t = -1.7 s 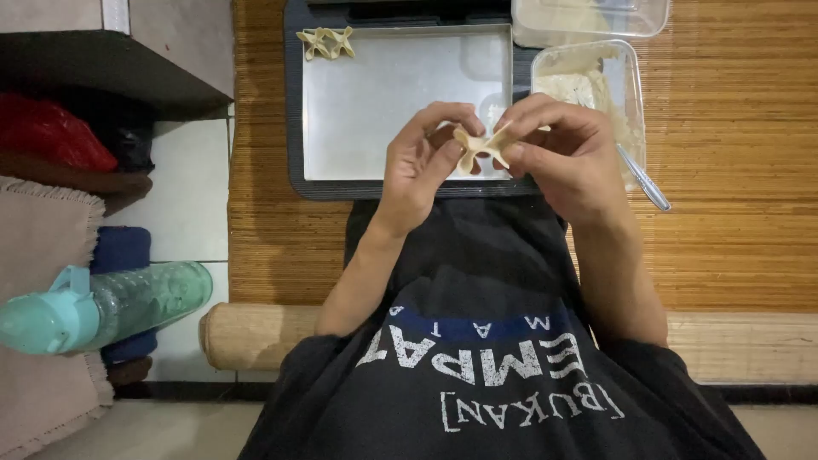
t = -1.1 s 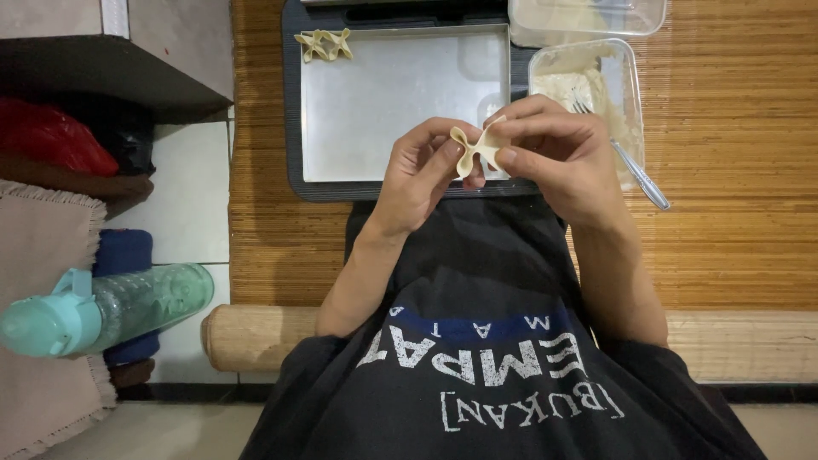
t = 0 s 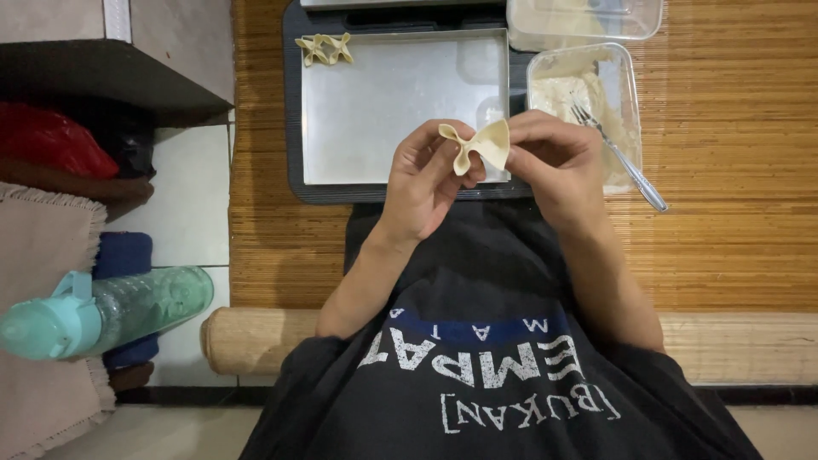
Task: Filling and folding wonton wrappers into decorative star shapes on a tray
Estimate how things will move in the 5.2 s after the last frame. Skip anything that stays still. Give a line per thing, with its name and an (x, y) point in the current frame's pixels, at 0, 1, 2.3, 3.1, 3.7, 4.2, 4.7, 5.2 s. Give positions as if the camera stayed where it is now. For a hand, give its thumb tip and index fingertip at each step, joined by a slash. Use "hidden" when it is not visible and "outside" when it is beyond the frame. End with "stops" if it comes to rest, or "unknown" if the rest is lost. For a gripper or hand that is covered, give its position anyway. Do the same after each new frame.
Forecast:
star-shaped folded wonton: (476, 146) (489, 160) (492, 147) (503, 167) (484, 152) (497, 159) (499, 168) (477, 157)
left hand: (455, 144)/(468, 131) (480, 157)/(484, 147) (484, 160)/(479, 142) (495, 168)/(496, 157) (473, 158)/(473, 144) (489, 165)/(484, 133) (499, 171)/(493, 162) (475, 160)/(468, 148)
right hand: (494, 155)/(500, 139) (503, 151)/(498, 149) (486, 163)/(500, 143) (500, 173)/(509, 160) (493, 167)/(516, 141) (500, 162)/(508, 150) (497, 165)/(502, 156) (480, 172)/(499, 149)

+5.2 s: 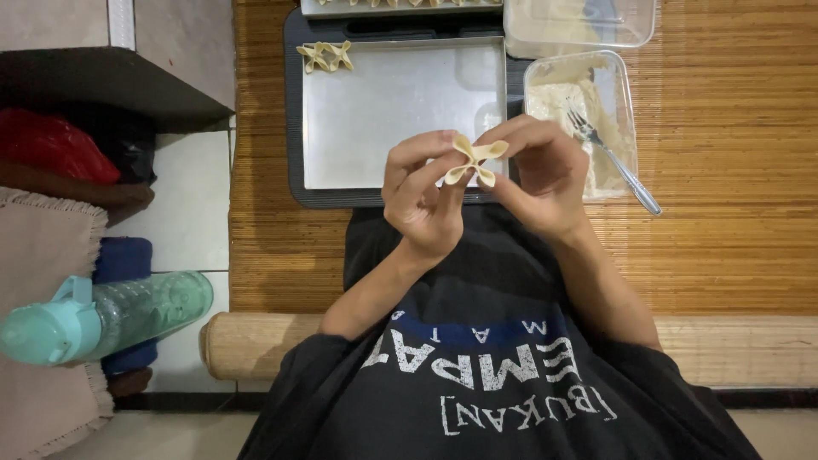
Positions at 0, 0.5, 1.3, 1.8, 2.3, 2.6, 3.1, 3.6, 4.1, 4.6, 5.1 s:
star-shaped folded wonton: (476, 161) (489, 164) (480, 140) (436, 127) (453, 132) (452, 136) (452, 139) (448, 136) (461, 150) (460, 150) (460, 134)
left hand: (473, 164)/(468, 152) (485, 165)/(481, 147) (475, 143)/(472, 131) (444, 130)/(432, 127) (450, 150)/(414, 124) (452, 151)/(415, 127) (453, 146)/(415, 131) (448, 143)/(414, 134) (461, 149)/(430, 132) (459, 152)/(425, 140) (452, 155)/(420, 136)
right hand: (479, 176)/(497, 153) (487, 160)/(493, 150) (483, 132)/(484, 121) (440, 156)/(448, 127) (460, 137)/(462, 125) (458, 143)/(458, 127) (456, 133)/(452, 132) (451, 150)/(460, 128) (461, 151)/(465, 141) (457, 150)/(458, 144) (463, 144)/(470, 131)

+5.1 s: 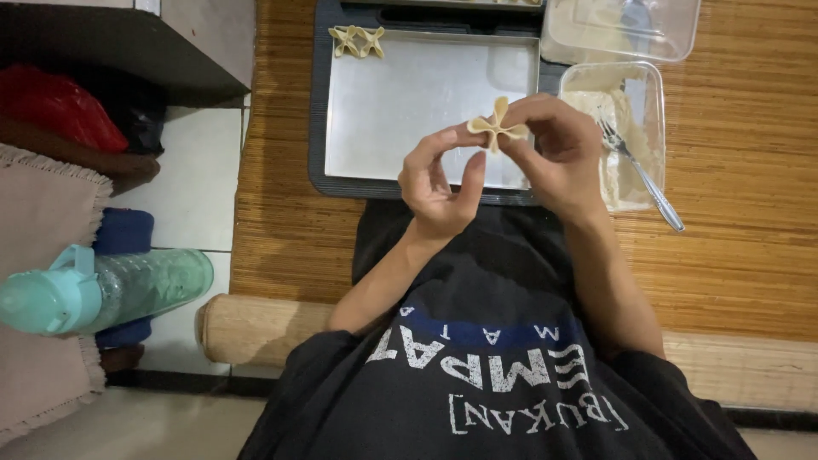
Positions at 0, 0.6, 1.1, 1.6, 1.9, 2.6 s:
star-shaped folded wonton: (496, 128) (496, 149) (456, 129) (407, 70) (397, 44) (393, 44)
left hand: (487, 148)/(458, 126) (489, 153)/(459, 132) (453, 139)/(412, 117) (372, 120)/(338, 96) (363, 122)/(335, 95) (368, 123)/(347, 99)
right hand: (495, 138)/(504, 126) (494, 145)/(495, 140) (471, 148)/(466, 112) (419, 69)/(416, 57) (409, 43)/(408, 35) (406, 41)/(406, 25)

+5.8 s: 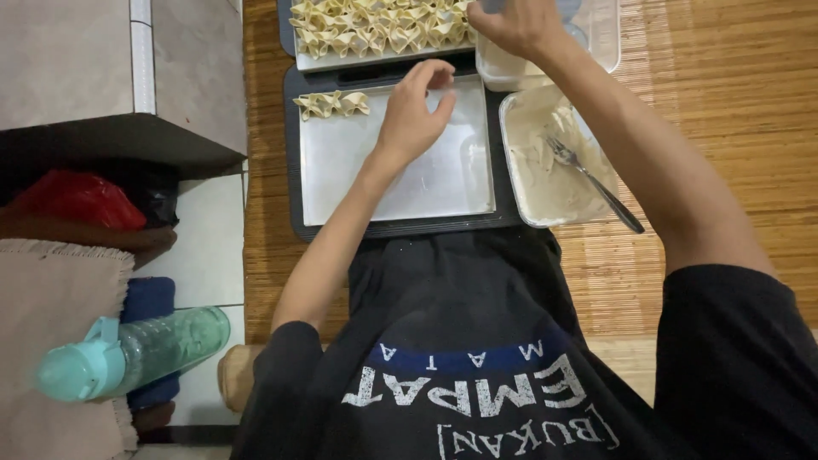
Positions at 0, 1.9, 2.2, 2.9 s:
left hand: (450, 95)/(453, 72) (519, 42)/(509, 36) (520, 38)/(513, 33) (516, 45)/(510, 40)

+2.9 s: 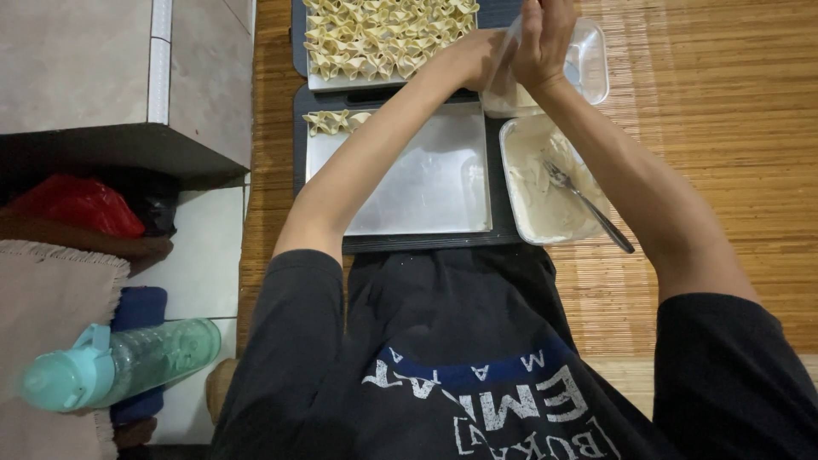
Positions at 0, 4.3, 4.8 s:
clear plastic container: (548, 64) hidden (525, 82)
small stack of wonton wrappers: hidden (507, 63) (490, 78)
left hand: (505, 75)/(499, 70) (494, 52)/(478, 70) (473, 52)/(462, 55)

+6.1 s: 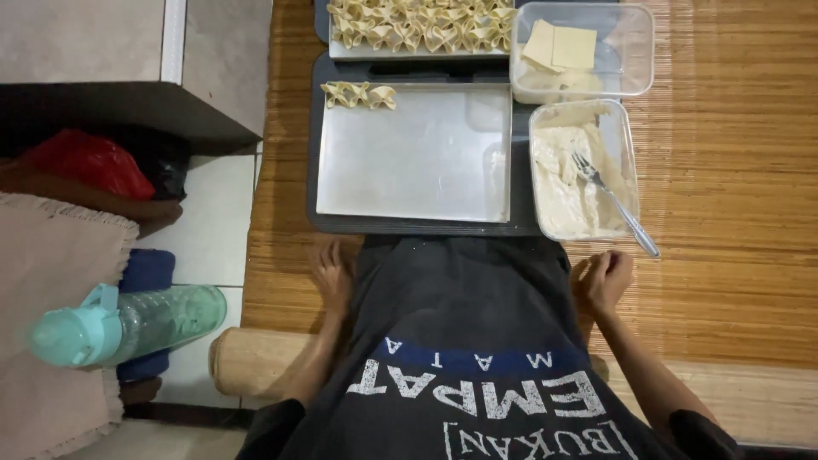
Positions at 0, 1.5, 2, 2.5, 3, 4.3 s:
square wonton wrapper: (574, 49) (574, 49) (574, 49) (574, 49) (574, 49) (454, 168)
left hand: (350, 259)/(338, 238) (354, 249)/(337, 240) (327, 240)/(307, 228) (278, 178)/(270, 155) (319, 180)/(308, 147) (431, 159)/(449, 134)
right hand: (604, 250)/(603, 253) (559, 248)/(573, 250) (597, 246)/(604, 247) (775, 151)/(792, 144) (558, 83)/(560, 42) (482, 220)/(472, 171)

